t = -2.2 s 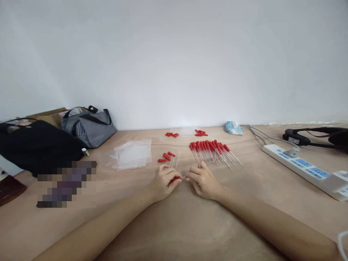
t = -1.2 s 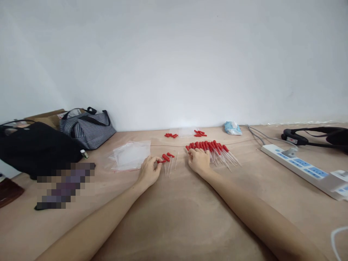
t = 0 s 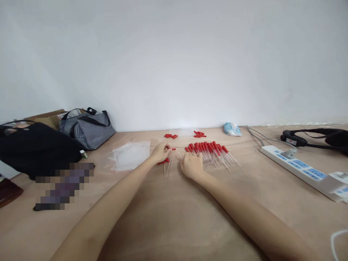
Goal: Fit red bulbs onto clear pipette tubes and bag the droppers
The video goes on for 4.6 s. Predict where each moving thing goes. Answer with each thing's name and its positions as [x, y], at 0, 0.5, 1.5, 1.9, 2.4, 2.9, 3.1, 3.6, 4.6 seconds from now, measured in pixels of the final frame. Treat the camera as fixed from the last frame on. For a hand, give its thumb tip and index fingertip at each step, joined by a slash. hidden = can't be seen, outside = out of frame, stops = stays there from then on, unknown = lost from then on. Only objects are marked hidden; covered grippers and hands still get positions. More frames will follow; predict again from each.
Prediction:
red rubber bulb: [172, 149] [173, 171] [173, 176] [174, 177] [174, 176] [173, 175] [172, 175] [173, 177] [189, 148]
clear pipette tube: [179, 157] [185, 170] [183, 175] [184, 174] [184, 174] [183, 174] [182, 175] [184, 176] [193, 155]
left hand: [171, 151]/[171, 152] [174, 171]/[176, 171] [177, 176]/[179, 179] [178, 176]/[179, 180] [178, 177]/[179, 181] [177, 174]/[178, 178] [176, 174]/[177, 176] [178, 176]/[178, 179] [161, 162]/[161, 158]
right hand: [183, 159]/[185, 160] [191, 172]/[188, 172] [193, 174]/[184, 174] [194, 172]/[184, 172] [194, 173]/[185, 173] [193, 172]/[184, 173] [188, 176]/[184, 178] [190, 176]/[186, 178] [195, 157]/[193, 153]

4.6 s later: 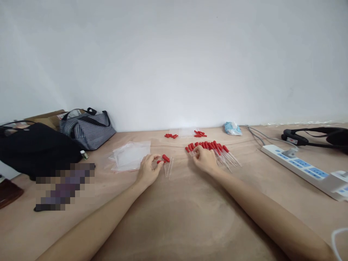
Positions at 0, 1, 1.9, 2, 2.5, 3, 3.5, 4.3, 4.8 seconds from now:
red rubber bulb: [160, 162] [159, 160] [169, 168] [171, 169] [176, 170] [175, 170] [176, 176] [178, 179] [178, 164]
clear pipette tube: [171, 167] [171, 166] [191, 165] [186, 167] [184, 172] [184, 172] [185, 176] [186, 181] [189, 170]
left hand: [162, 162]/[161, 158] [160, 161]/[162, 161] [173, 169]/[173, 168] [175, 170]/[175, 168] [178, 171]/[179, 173] [178, 171]/[179, 174] [179, 175]/[180, 178] [182, 179]/[182, 182] [175, 170]/[176, 160]
right hand: [196, 156]/[194, 153] [173, 166]/[177, 168] [198, 168]/[195, 165] [194, 170]/[190, 168] [190, 172]/[187, 173] [191, 173]/[187, 173] [193, 175]/[188, 176] [191, 178]/[188, 182] [193, 172]/[189, 168]

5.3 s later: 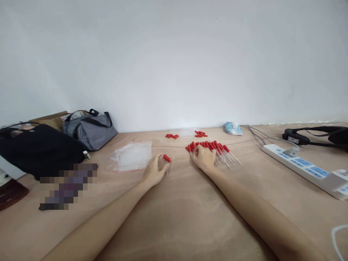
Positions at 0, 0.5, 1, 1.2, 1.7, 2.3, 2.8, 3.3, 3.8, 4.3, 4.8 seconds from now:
red rubber bulb: [167, 159] [167, 159] [168, 157] [168, 155] [175, 162] [175, 166] [178, 171] [178, 172] [178, 175] [178, 173] [192, 146]
clear pipette tube: [171, 166] [171, 166] [179, 161] [187, 163] [189, 163] [186, 167] [186, 171] [186, 171] [186, 174] [184, 173] [195, 154]
left hand: [166, 165]/[162, 154] [163, 160]/[166, 155] [165, 157]/[169, 157] [165, 157]/[167, 156] [173, 163]/[179, 162] [177, 167]/[181, 164] [179, 171]/[182, 173] [180, 172]/[181, 175] [182, 175]/[183, 179] [179, 173]/[181, 172] [168, 168]/[168, 157]
right hand: [197, 153]/[196, 153] [175, 161]/[181, 164] [182, 165]/[185, 167] [192, 166]/[194, 166] [198, 167]/[191, 163] [193, 170]/[187, 168] [195, 170]/[187, 170] [197, 172]/[189, 172] [192, 175]/[188, 177] [188, 175]/[189, 179] [194, 152]/[195, 151]

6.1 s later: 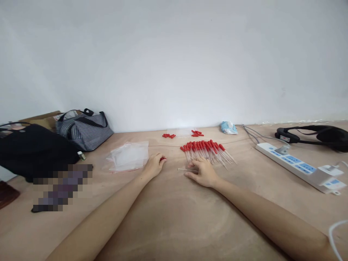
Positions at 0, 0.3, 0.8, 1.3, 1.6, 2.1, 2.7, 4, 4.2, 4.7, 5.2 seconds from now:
red rubber bulb: [163, 159] [169, 167] [172, 167] [173, 169] [173, 172] [173, 175] [174, 174] [182, 149] stops
clear pipette tube: [185, 170] [184, 172] [184, 165] [182, 168] [182, 172] [183, 173] [181, 174] [187, 157] stops
clear zip bag: [129, 157] [129, 157] [129, 157] [129, 157] [129, 157] [129, 157] [129, 157] [129, 157] [129, 157] [129, 156] [143, 147]
left hand: [165, 160]/[166, 161] [171, 167]/[172, 166] [174, 169]/[176, 168] [175, 170]/[178, 171] [176, 173]/[177, 176] [177, 175]/[177, 177] [178, 175]/[178, 178] [170, 171]/[167, 162] [161, 165]/[158, 157] [131, 159]/[120, 159] [148, 154]/[150, 149]
right hand: [188, 173]/[190, 170] [190, 170]/[191, 171] [188, 167]/[183, 166] [187, 169]/[182, 169] [188, 172]/[182, 173] [188, 172]/[182, 174] [184, 174]/[182, 176] [189, 168]/[188, 167] [188, 186]/[183, 180] [187, 187]/[180, 177] [189, 178]/[185, 173]

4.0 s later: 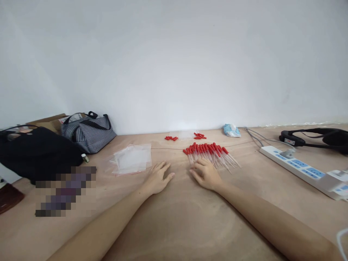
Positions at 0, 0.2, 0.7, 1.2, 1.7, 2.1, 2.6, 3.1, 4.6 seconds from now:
clear zip bag: [132, 159] [132, 159] [132, 158] [146, 150] [183, 182] [182, 182] [181, 182] [180, 183] [182, 181]
left hand: [173, 174]/[170, 164] [164, 167]/[160, 160] [133, 161]/[122, 161] [151, 157]/[153, 151] [171, 181]/[174, 167] [176, 186]/[177, 170] [177, 196]/[179, 178] [175, 191]/[180, 175] [173, 193]/[176, 174]
right hand: [192, 171]/[191, 170] [192, 189]/[187, 183] [191, 190]/[183, 181] [193, 181]/[188, 177] [198, 169]/[203, 178] [194, 181]/[198, 183] [199, 209]/[186, 190] [200, 209]/[188, 192] [214, 154]/[214, 159]

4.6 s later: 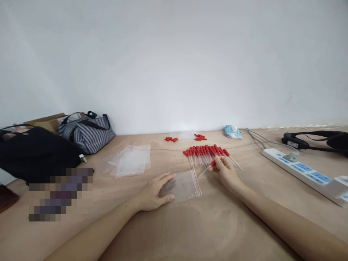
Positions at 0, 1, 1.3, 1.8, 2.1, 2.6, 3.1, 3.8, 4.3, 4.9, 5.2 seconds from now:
clear dropper with red bulb: [207, 169] [186, 187] stops
clear dropper with red bulb: hidden hidden hidden [197, 150] [208, 151] [199, 174] [194, 178] [187, 182] stops
clear dropper with red bulb: hidden hidden hidden hidden hidden hidden hidden [200, 150] [211, 167] [195, 174] [190, 177]
left hand: [172, 197]/[175, 176] [174, 196]/[178, 181] [172, 193]/[179, 186] [172, 196]/[179, 185] [173, 195]/[179, 185] [174, 195]/[180, 180] [173, 195]/[175, 186] [172, 195]/[177, 185] [172, 196]/[177, 183] [172, 195]/[177, 176] [172, 196]/[176, 176]
right hand: [215, 157]/[215, 162] [197, 180]/[200, 188] [201, 154]/[199, 155] [192, 146]/[194, 147] [212, 140]/[212, 143] [209, 165]/[211, 167] unknown

